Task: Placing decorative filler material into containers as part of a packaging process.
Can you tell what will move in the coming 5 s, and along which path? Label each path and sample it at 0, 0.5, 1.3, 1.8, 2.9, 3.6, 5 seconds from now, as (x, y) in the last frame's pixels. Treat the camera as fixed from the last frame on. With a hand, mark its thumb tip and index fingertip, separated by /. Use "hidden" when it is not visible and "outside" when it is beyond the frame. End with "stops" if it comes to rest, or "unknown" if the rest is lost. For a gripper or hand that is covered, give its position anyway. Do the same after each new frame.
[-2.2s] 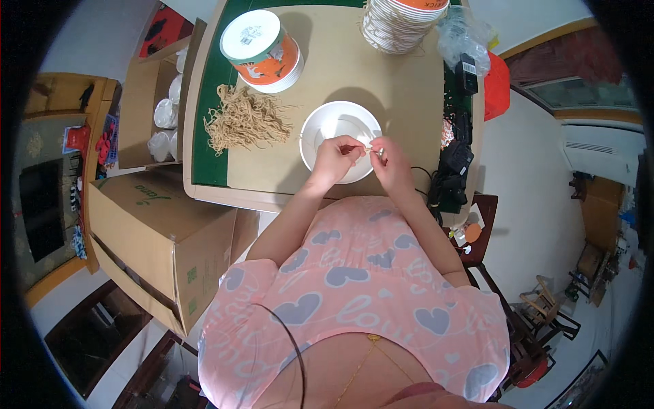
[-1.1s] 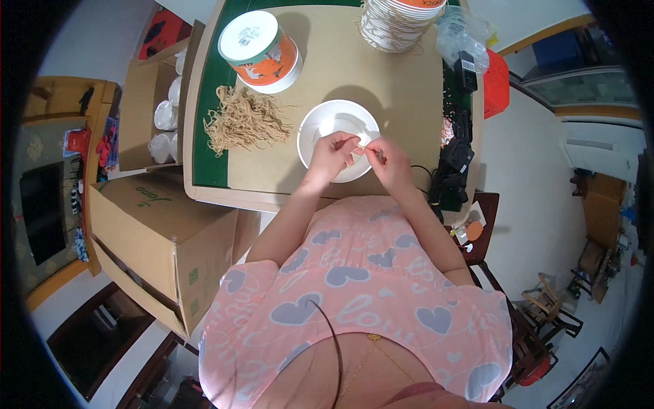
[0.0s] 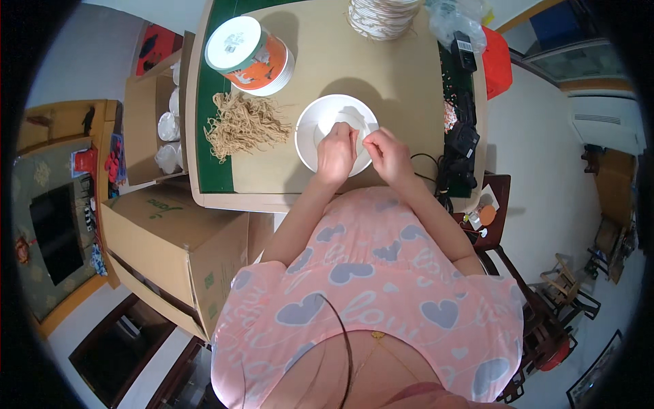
orange and green paper tub with white interior: (336, 134) (336, 134) (361, 166) (358, 162) (359, 173) outside outside
strand of tan twine: (361, 139) (368, 138) (374, 144) (374, 150) hidden hidden hidden
left hand: (356, 131)/(349, 134) (363, 142)/(360, 149) (363, 148)/(365, 162) (359, 163)/(359, 171) (328, 157)/(327, 157) unknown
right hand: (368, 144)/(371, 143) (374, 143)/(376, 138) (386, 147)/(389, 143) (391, 140)/(395, 136) (382, 138)/(386, 147) outside (398, 59)/(386, 43)

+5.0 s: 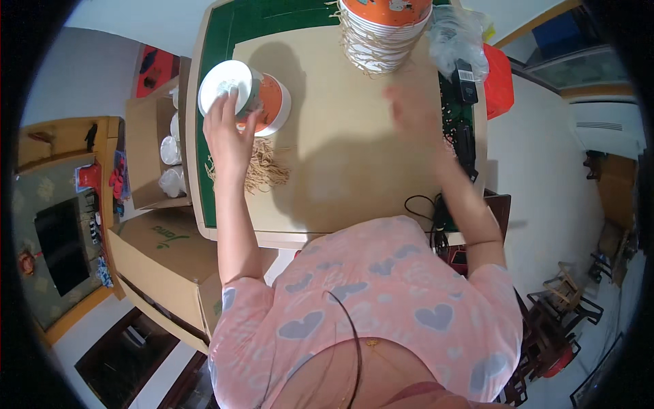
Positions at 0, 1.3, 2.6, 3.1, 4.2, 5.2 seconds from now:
orange and green paper tub with white interior: (239, 96) (237, 94) (369, 166) (373, 159) (370, 168) (370, 168)
strand of tan twine: hidden hidden hidden hidden (335, 213) (377, 237)
left hand: (251, 111)/(237, 91) (240, 112)/(238, 108) (310, 188)/(310, 183) (268, 184)/(266, 183) (325, 218)/(323, 214) (345, 243)/(343, 240)
right hand: (395, 107)/(382, 91) (300, 131)/(280, 117) (399, 159)/(403, 145) (406, 151)/(413, 151) (354, 186)/(349, 187) (420, 198)/(412, 199)

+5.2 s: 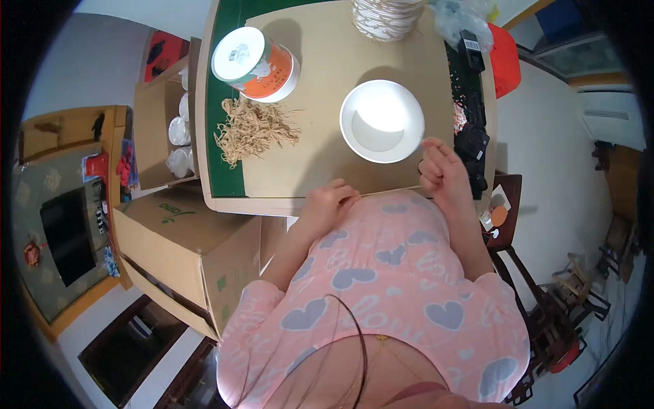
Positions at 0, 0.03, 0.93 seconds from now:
strand of tan twine: (390, 190) (391, 188) (370, 139)
left hand: (356, 200)/(354, 198) (356, 201)/(353, 199) (359, 144)/(373, 127)
right hand: (434, 147)/(426, 147) (437, 145)/(430, 143) (410, 154)/(403, 115)

